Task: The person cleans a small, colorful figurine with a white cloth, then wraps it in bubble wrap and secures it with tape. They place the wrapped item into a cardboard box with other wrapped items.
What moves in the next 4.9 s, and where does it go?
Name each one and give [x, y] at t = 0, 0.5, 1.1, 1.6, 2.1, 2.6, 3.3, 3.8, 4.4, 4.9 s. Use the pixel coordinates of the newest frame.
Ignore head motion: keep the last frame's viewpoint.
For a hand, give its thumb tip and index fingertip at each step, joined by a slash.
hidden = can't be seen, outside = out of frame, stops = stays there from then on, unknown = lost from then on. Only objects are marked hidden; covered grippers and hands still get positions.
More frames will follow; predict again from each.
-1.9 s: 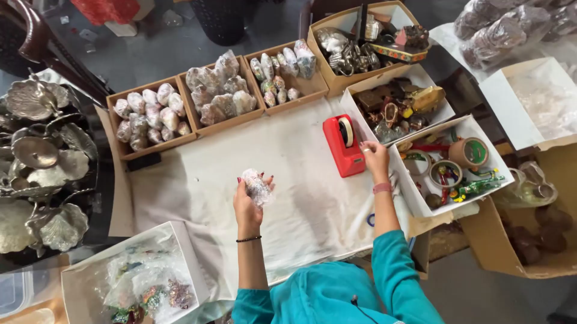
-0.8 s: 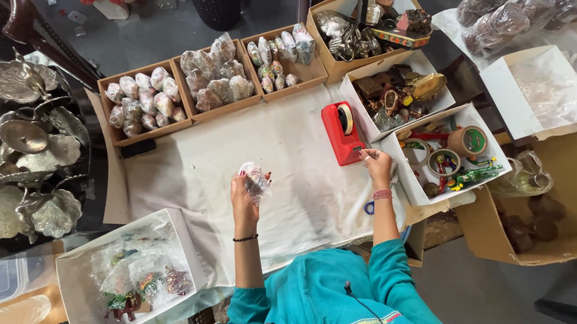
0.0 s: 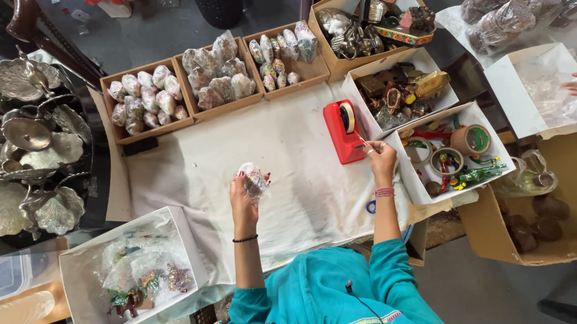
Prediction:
right hand: [366, 144]/[366, 142] [371, 138]/[372, 137] [380, 137]/[380, 135] [385, 134]/[386, 133] [392, 130]/[392, 130] [401, 132]/[401, 132] [387, 187]/[386, 185] [367, 192]/[366, 192] [368, 159]/[372, 153] [368, 153]/[360, 156]

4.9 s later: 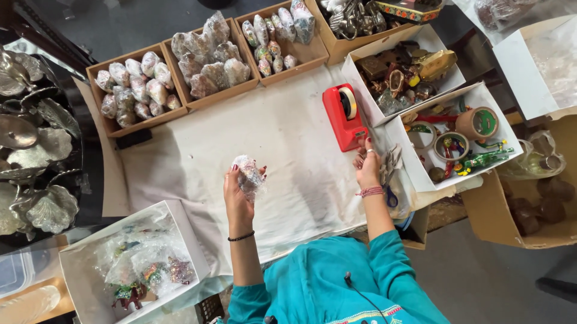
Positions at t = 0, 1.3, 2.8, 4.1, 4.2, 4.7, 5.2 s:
left hand: [235, 168]/[241, 162] [243, 167]/[249, 164] [236, 168]/[242, 163] [239, 169]/[243, 165] [238, 170]/[242, 165] [244, 169]/[247, 163] [252, 169]/[250, 158]
right hand: [369, 140]/[361, 143] [405, 205]/[405, 206] [357, 121]/[355, 123] [365, 141]/[364, 139] [366, 141]/[364, 140] [355, 155]/[355, 153] [275, 165]/[272, 163]

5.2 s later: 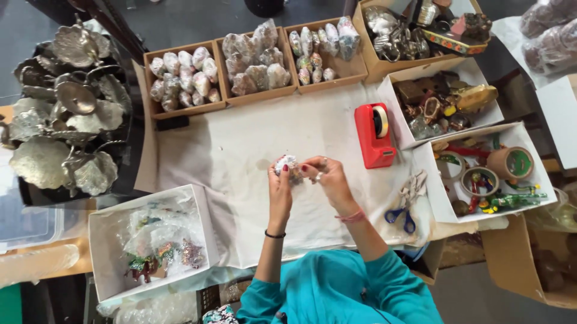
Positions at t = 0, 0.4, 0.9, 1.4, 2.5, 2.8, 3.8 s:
small colorful figurine in bubble wrap: [288, 167] [277, 164] [275, 159] [270, 149] [275, 154] [277, 157] [260, 156]
left hand: [284, 168]/[284, 157] [280, 168]/[275, 155] [271, 159]/[273, 150] [256, 145]/[260, 134] [271, 155]/[273, 149] [275, 157]/[275, 149] [262, 152]/[266, 146]
right hand: [307, 167]/[304, 165] [286, 163]/[283, 162] [280, 156]/[287, 155] [281, 149]/[287, 136] [297, 136]/[284, 143] [285, 148]/[284, 145] [277, 163]/[266, 151]

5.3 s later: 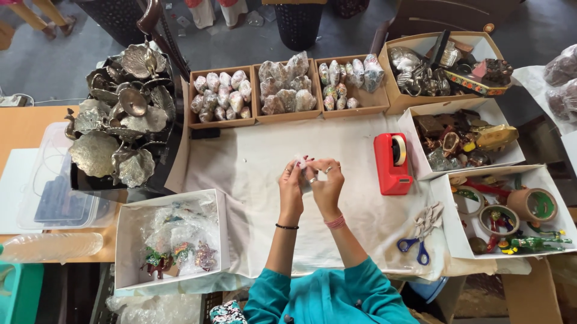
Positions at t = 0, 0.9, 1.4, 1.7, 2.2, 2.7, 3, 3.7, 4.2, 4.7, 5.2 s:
small colorful figurine in bubble wrap: [303, 173] [308, 171] [309, 176] [296, 169] [290, 167] [297, 174] [296, 178] [295, 180] [298, 177] [314, 180] [311, 176]
left hand: [298, 164]/[304, 158] [297, 170]/[293, 151] [305, 176]/[309, 165] [296, 171]/[296, 158] [283, 165]/[287, 157] [287, 166]/[293, 160] [288, 173]/[292, 167] [288, 171]/[291, 165] [292, 170]/[294, 164] [311, 175]/[311, 167] [312, 180]/[309, 166]
right hand: [310, 166]/[311, 163] [312, 171]/[307, 162] [311, 167]/[307, 160] [305, 169]/[299, 163] [295, 187]/[291, 178] [387, 164]/[401, 157] [427, 184]/[438, 182] [417, 171]/[416, 173] [408, 188]/[408, 189] [335, 180]/[332, 177] [317, 174]/[317, 174]

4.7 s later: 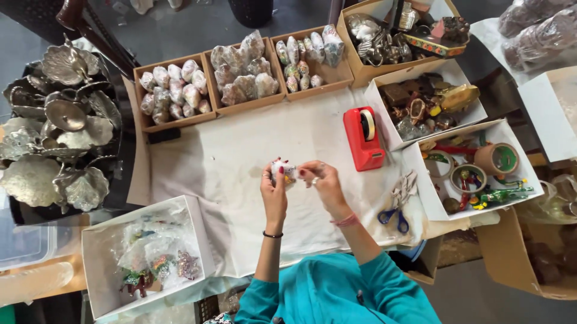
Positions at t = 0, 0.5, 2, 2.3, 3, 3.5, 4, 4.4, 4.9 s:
small colorful figurine in bubble wrap: [283, 173] [279, 171] [289, 170] [283, 175] [287, 163] [284, 156] [295, 133] [280, 135] [285, 142]
left hand: [280, 169]/[279, 159] [281, 174]/[276, 160] [265, 169]/[272, 157] [272, 169]/[276, 161] [282, 170]/[282, 157] [289, 167]/[286, 154] [296, 152]/[280, 132] [281, 147]/[273, 133] [276, 162]/[251, 135]
right hand: [305, 169]/[302, 167] [285, 167]/[286, 166] [291, 171]/[290, 156] [289, 175]/[287, 160] [295, 171]/[296, 152] [295, 161]/[297, 149] [289, 146]/[297, 126] [287, 145]/[290, 129] [300, 140]/[289, 135]

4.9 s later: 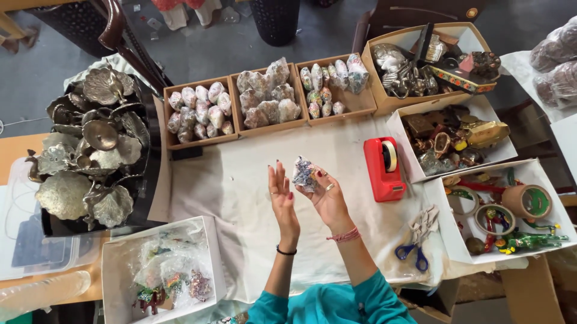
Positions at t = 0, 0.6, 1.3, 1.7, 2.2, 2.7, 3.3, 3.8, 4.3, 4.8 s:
small colorful figurine in bubble wrap: [305, 175] [322, 200] [295, 171] [298, 165] [350, 88] [339, 79] [341, 82] [346, 78] stops
left hand: [295, 195]/[272, 166] [295, 203]/[286, 173] [299, 182]/[283, 163] [304, 177]/[278, 150] [303, 203]/[286, 190] [306, 204]/[290, 190] [307, 203]/[291, 190] [309, 201]/[293, 186] [312, 218]/[300, 197] [316, 222]/[310, 203]
right hand: [320, 173]/[309, 165] [320, 178]/[311, 184] [308, 171]/[303, 162] [304, 164]/[301, 151] [353, 91]/[356, 79] [340, 86]/[343, 74] [345, 89]/[347, 83] [344, 194]/[350, 185] [346, 238]/[350, 220] [494, 240]/[497, 235]

